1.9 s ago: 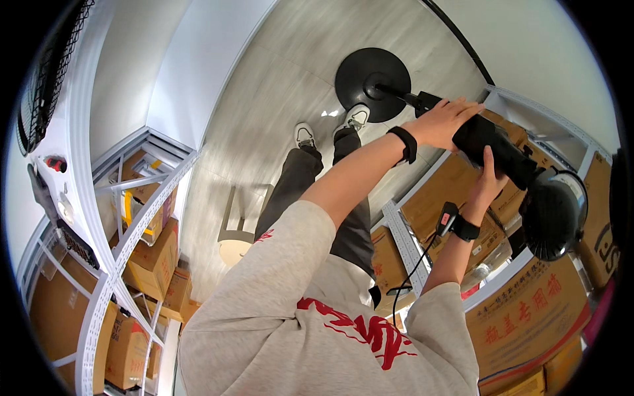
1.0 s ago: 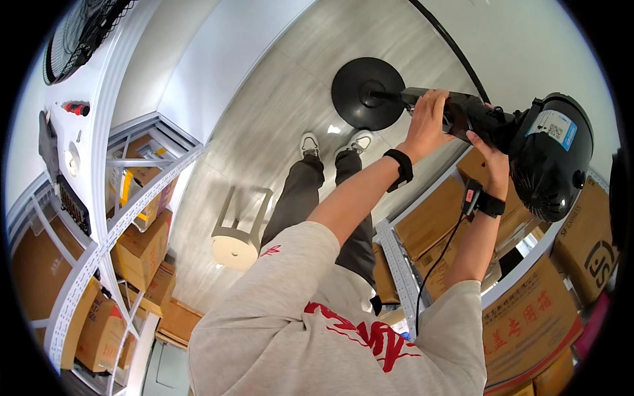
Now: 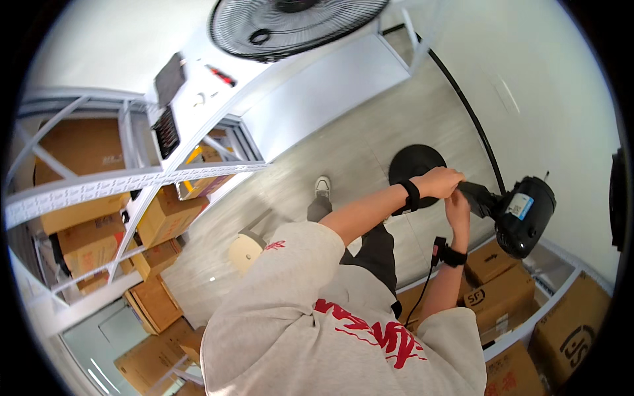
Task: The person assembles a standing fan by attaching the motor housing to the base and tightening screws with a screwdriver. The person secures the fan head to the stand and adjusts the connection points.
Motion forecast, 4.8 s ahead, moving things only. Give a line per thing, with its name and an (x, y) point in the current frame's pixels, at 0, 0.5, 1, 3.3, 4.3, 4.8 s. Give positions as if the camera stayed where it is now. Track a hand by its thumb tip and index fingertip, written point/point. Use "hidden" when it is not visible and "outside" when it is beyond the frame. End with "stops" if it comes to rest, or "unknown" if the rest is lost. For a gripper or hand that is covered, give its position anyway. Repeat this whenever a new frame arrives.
red and black screwdriver: (222, 75) (222, 75) (233, 71) (409, 211) (427, 192) (429, 192)
small metal screw: (214, 94) (214, 94) hidden (426, 195) (442, 179) (446, 179)
left hand: (453, 185)/(460, 179) (256, 87)/(252, 76) (234, 94)/(237, 89) (432, 184)/(431, 183) (442, 172)/(442, 173) (446, 172)/(447, 174)
right hand: (448, 192)/(452, 188) (263, 86)/(263, 80) (247, 81)/(250, 76) (399, 218)/(401, 217) (418, 194)/(421, 196) (421, 193)/(425, 196)

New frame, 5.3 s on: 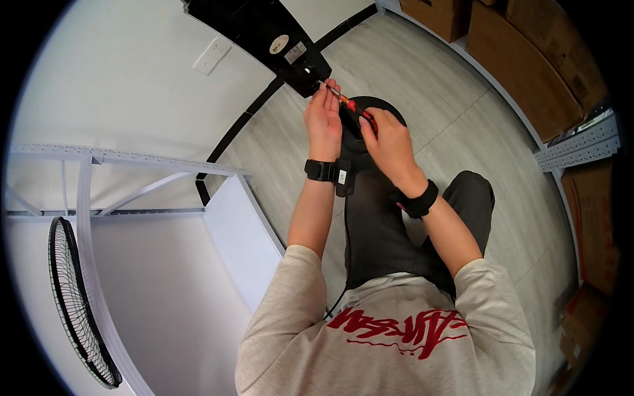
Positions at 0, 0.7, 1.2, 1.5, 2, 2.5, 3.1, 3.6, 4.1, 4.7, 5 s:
right hand: (364, 120)/(369, 112) (364, 116)/(369, 110) (364, 111)/(370, 105) (362, 112)/(368, 105) (360, 111)/(368, 103) (362, 106)/(371, 108) (364, 107)/(377, 107) (366, 111)/(376, 110) (364, 116)/(371, 110) (370, 105)/(370, 103) (362, 114)/(362, 117)

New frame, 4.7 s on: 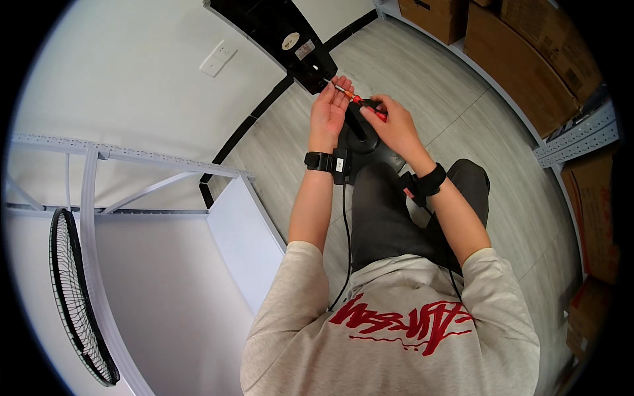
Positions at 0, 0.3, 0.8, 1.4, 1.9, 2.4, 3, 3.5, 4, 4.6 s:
left hand: (329, 83)/(337, 79) (336, 86)/(342, 82) (340, 86)/(346, 83) (338, 85)/(344, 82) (339, 84)/(345, 81) (341, 82)/(346, 80) (340, 84)/(345, 80) (336, 83)/(342, 80) (335, 84)/(342, 80) (344, 85)/(348, 78)
right hand: (374, 100)/(374, 100) (366, 110)/(366, 114) (371, 105)/(373, 105) (373, 103)/(376, 94) (372, 105)/(377, 103) (369, 113)/(376, 113) (374, 104)/(381, 116) (376, 102)/(381, 107) (372, 110)/(383, 110) (376, 104)/(385, 112)

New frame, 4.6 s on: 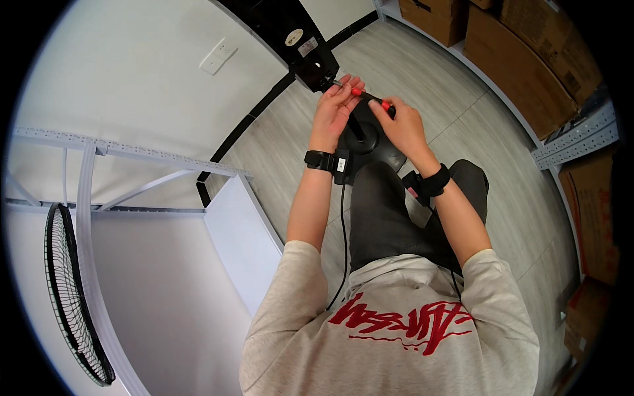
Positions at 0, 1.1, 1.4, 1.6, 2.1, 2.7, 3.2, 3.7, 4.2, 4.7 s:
red and black screwdriver: (362, 94) (364, 94) (365, 95) (365, 97) (358, 92) (358, 94) (357, 94) (355, 94) (354, 94) (381, 98)
left hand: (345, 83)/(349, 77) (353, 86)/(358, 80) (357, 88)/(359, 80) (354, 91)/(358, 81) (328, 86)/(308, 89) (319, 59)/(293, 55) (318, 61)/(293, 56) (317, 60)/(292, 57) (318, 58)/(295, 56) (309, 39)/(279, 33)
right hand: (378, 102)/(386, 111) (376, 106)/(386, 105) (374, 105)/(384, 101) (374, 108)/(383, 105) (365, 104)/(376, 102) (365, 93)/(357, 107) (362, 88)/(359, 104) (360, 89)/(354, 106) (354, 95)/(359, 105) (384, 101)/(388, 106)

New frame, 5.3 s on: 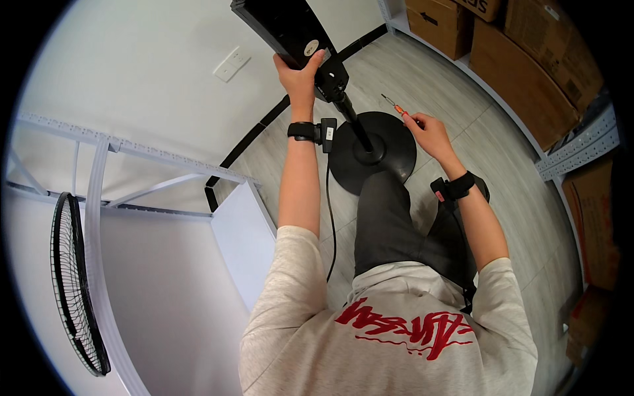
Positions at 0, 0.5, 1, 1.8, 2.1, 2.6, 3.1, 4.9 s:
black standing fan body with motor and round base: (293, 32) (292, 35) (292, 33) (294, 33) (294, 33) (294, 33) (294, 34) (279, 18)
red and black screwdriver: (401, 111) (371, 111) (364, 110) (363, 108) (363, 105) (362, 106) (359, 106) (501, 70)
left hand: (321, 51)/(294, 47) (319, 53)/(294, 50) (321, 52)/(296, 50) (329, 62)/(308, 63) (329, 63)/(306, 62) (329, 62)/(306, 62) (329, 64)/(305, 62) (299, 55)/(265, 62)
right hand: (405, 116)/(408, 122) (374, 118)/(379, 116) (365, 115)/(373, 115) (363, 114)/(369, 112) (367, 106)/(367, 113) (364, 102)/(361, 118) (357, 110)/(370, 113) (496, 61)/(508, 92)

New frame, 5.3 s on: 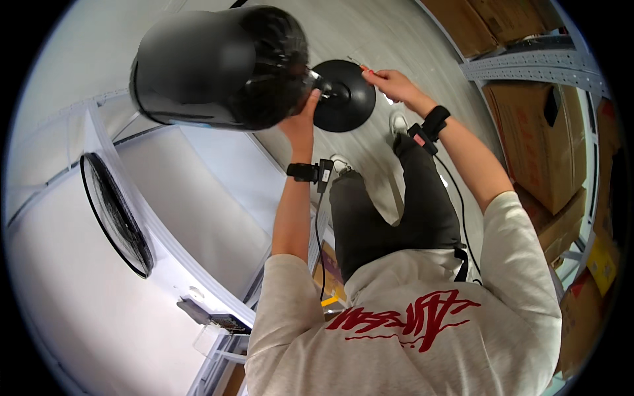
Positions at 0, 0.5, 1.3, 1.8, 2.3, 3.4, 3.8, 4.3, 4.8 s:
black standing fan body with motor and round base: (302, 87) (296, 79) (300, 82) (305, 104) (308, 104) (313, 114) (308, 107) stops
red and black screwdriver: (369, 71) (322, 54) (348, 83) (346, 128) (343, 125) (333, 120) (325, 93) (333, 97) (329, 97)
left hand: (317, 93)/(292, 85) (313, 85)/(282, 75) (309, 82)/(269, 69) (303, 100)/(272, 86) (294, 88)/(265, 79) (301, 97)/(270, 88) (295, 87)/(266, 82) stops
right hand: (365, 73)/(373, 88) (322, 58)/(317, 66) (349, 95)/(342, 91) (355, 139)/(351, 118) (350, 134)/(346, 114) (342, 128)/(340, 111) (332, 107)/(341, 84) (347, 88)/(342, 100) (344, 91)/(340, 102)

